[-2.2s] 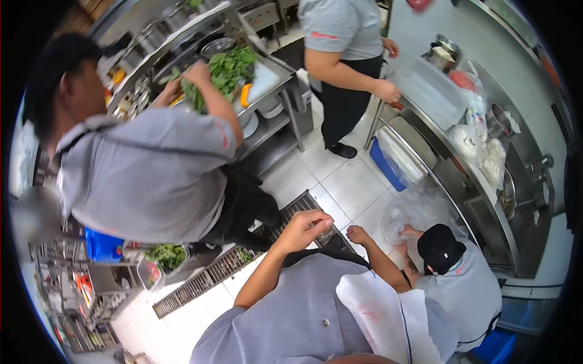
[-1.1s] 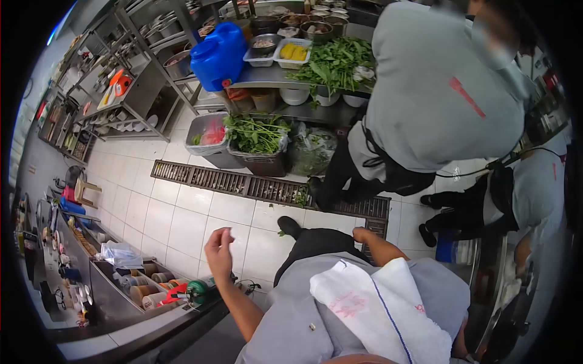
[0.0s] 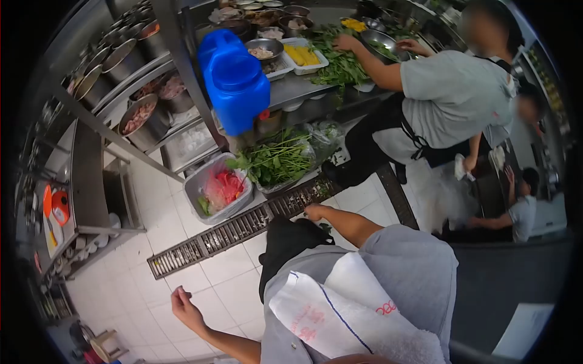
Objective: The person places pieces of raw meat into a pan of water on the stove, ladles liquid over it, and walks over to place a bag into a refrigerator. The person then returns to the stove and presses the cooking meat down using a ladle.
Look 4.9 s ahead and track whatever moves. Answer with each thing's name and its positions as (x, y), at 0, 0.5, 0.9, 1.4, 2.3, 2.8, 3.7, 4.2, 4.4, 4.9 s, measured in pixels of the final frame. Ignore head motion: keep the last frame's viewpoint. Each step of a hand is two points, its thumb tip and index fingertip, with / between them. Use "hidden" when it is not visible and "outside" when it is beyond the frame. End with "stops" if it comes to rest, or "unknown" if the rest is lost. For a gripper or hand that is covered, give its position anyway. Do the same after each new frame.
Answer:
left hand: (181, 290)/(185, 289) (116, 256)/(119, 254) (93, 244)/(97, 245) (78, 190)/(82, 190) (86, 114)/(88, 116) (81, 82)/(83, 83) (58, 126)/(60, 128) (44, 109)/(44, 109) (47, 110)/(47, 109) (53, 103)/(52, 99)
right hand: (311, 216)/(310, 215) (251, 227)/(253, 227) (169, 214)/(171, 212) (177, 252)/(180, 254) (127, 133)/(131, 132) (143, 109)/(143, 111) (73, 94)/(74, 95) (62, 105)/(65, 97) stops

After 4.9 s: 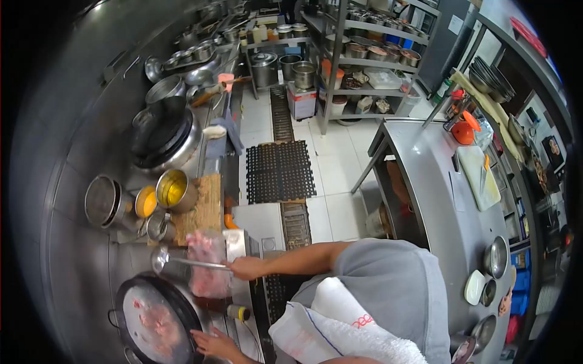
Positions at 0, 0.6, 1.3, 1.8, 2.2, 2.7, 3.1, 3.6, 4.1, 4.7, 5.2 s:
long metal ladle with wooden handle: (200, 264) (147, 300) (146, 328) (148, 330) (156, 307) (180, 307) (175, 307) (142, 313) (150, 333) (156, 330) (161, 324)
bunch of raw meat pieces: (158, 325) (158, 325) (161, 333) (160, 335) (162, 346) (157, 342) (157, 344) (158, 340) (160, 344) stops
left hand: (206, 327)/(191, 329) (192, 343)/(188, 342) (192, 340)/(191, 342) stops
right hand: (239, 273)/(223, 261) (167, 301)/(162, 292) (159, 323)/(156, 319) (163, 306)/(151, 312) (188, 282)/(166, 292) (211, 283)/(190, 290) (203, 291)/(183, 296) (160, 310)/(146, 307) (166, 315)/(153, 322) (179, 308)/(162, 316) (189, 297)/(170, 309)

